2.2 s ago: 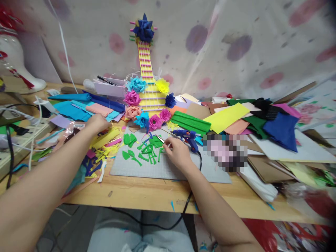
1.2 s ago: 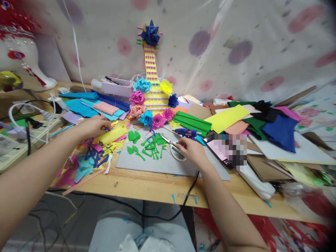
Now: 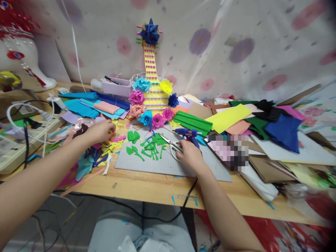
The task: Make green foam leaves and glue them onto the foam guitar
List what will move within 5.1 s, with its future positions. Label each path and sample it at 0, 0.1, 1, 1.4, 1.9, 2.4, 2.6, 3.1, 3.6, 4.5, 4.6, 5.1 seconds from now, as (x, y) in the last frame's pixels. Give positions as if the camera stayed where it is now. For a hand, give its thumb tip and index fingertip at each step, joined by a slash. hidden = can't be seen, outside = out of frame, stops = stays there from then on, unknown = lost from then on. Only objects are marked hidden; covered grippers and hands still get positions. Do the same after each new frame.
white-handled scissors: (173, 146) (172, 146) (168, 142) (160, 139) (153, 139) (154, 141) (154, 142) (153, 141) (153, 142) (155, 146) stops
thin wire stem: hidden hidden (120, 117) (141, 132) (145, 138) (147, 139) (147, 139) (146, 139) (146, 140) (148, 141) stops
left hand: (112, 133)/(113, 132) (116, 135)/(114, 135) (119, 117)/(119, 119) (140, 133)/(140, 133) (147, 138)/(149, 136) (147, 139)/(149, 138) (147, 140)/(148, 140) (146, 140)/(148, 140) (146, 141)/(147, 144) (148, 142)/(149, 146) stops
right hand: (179, 151)/(179, 146) (179, 151)/(179, 147) (170, 149)/(170, 140) (159, 150)/(163, 136) (151, 151)/(157, 135) (154, 149)/(156, 143) (155, 149)/(156, 144) (153, 149)/(156, 144) (152, 150)/(156, 144) (153, 154)/(158, 149) stops

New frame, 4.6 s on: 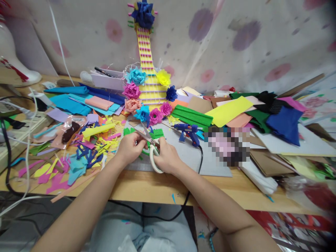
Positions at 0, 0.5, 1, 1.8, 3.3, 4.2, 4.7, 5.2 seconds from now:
white-handled scissors: (152, 144) (153, 144) (153, 145) (179, 145) (177, 148) (183, 150) stops
green leaf cutout: hidden hidden hidden hidden hidden hidden (127, 145) (139, 140)
thin wire stem: (145, 139) (146, 140) (145, 141) hidden (130, 127) (140, 139) (150, 140) (148, 139)
left hand: (145, 141)/(147, 144) (145, 142)/(148, 144) (146, 143)/(148, 145) (118, 133)/(113, 138) (129, 126)/(127, 123) (128, 137)/(128, 135) (132, 146)/(130, 145) (142, 142)/(141, 139)
right hand: (150, 153)/(156, 147) (151, 153)/(157, 147) (152, 153)/(157, 148) (182, 148)/(186, 148) (173, 144)/(175, 143) (144, 138)/(143, 137) (155, 141)/(153, 141) (153, 142)/(151, 139)

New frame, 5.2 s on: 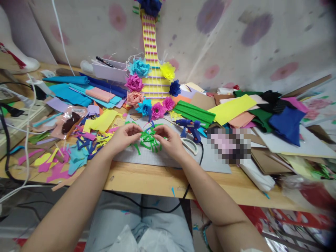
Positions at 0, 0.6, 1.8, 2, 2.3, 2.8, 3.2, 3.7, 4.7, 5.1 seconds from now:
green leaf cutout: (141, 134) (144, 134) (148, 130) (148, 131) (149, 131) (151, 131) (150, 130) (150, 129) (152, 128) (144, 122)
left hand: (144, 135)/(142, 133) (145, 137)/(146, 135) (151, 131)/(147, 132) (151, 131)/(148, 132) (152, 131)/(148, 133) (152, 130)/(148, 133) (152, 130)/(148, 132) (154, 131)/(149, 132) (151, 130)/(150, 130) (145, 125)/(144, 124)
right hand: (155, 136)/(153, 133) (152, 137)/(152, 132) (151, 132)/(149, 131) (152, 132)/(149, 132) (152, 132)/(149, 132) (157, 129)/(153, 128) (154, 130)/(150, 130) (153, 130)/(151, 131) (154, 137)/(151, 135) (166, 129)/(166, 130)

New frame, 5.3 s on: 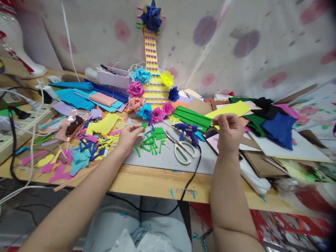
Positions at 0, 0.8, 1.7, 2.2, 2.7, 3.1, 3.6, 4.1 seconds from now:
blue hot glue gun: (188, 130) (183, 126) (166, 134) stops
right hand: (214, 117)/(212, 119) (180, 132)/(181, 129) (163, 139)/(166, 139) (163, 140)/(165, 139) (163, 139)/(167, 139) (163, 140)/(167, 140) (164, 138)/(167, 137) (164, 138)/(167, 137)

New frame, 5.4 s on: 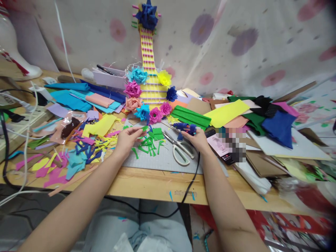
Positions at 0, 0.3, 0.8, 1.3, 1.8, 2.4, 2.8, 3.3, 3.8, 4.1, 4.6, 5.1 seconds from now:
green leaf cutout: (145, 128) (145, 127) (145, 128) (148, 131) (150, 133) (150, 132) (150, 132) (148, 133) (147, 134) (147, 135) (148, 133) (149, 133)
left hand: (144, 129)/(143, 129) (144, 128)/(144, 128) (145, 130)/(145, 130) (148, 130)/(147, 131) (149, 133)/(148, 132) (149, 133)/(148, 132) (149, 133)/(148, 132) (143, 127)/(148, 131) (144, 128)/(149, 131) (145, 128)/(149, 132) stops
right hand: (182, 131)/(186, 127) (181, 127)/(186, 121) (142, 137)/(142, 137) (159, 128)/(160, 130) (156, 130)/(158, 131) (156, 129)/(158, 131) (156, 128)/(157, 130) (154, 129)/(156, 131) stops

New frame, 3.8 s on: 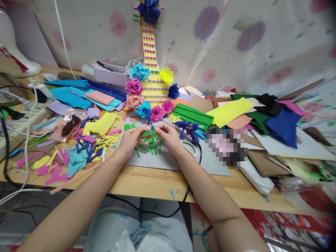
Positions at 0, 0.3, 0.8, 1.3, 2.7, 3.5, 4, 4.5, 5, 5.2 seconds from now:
green leaf cutout: (149, 132) (149, 133) (149, 132) (151, 131) (150, 131) (145, 128) (143, 127) (145, 127) (144, 132) (144, 132)
left hand: (145, 126)/(150, 129) (147, 127)/(151, 130) (147, 127)/(151, 131) (150, 129)/(150, 132) (149, 129)/(148, 132) (144, 124)/(145, 130) (151, 133)/(148, 131) (149, 132)/(144, 128) (148, 133)/(141, 125) (149, 134)/(141, 126)
right hand: (155, 129)/(156, 131) (154, 128)/(156, 131) (154, 128)/(156, 131) (154, 128)/(156, 131) (155, 128)/(156, 131) (152, 132)/(153, 134) (150, 130)/(151, 134) (150, 132)/(152, 135) (150, 136)/(152, 139) (151, 136)/(152, 139)

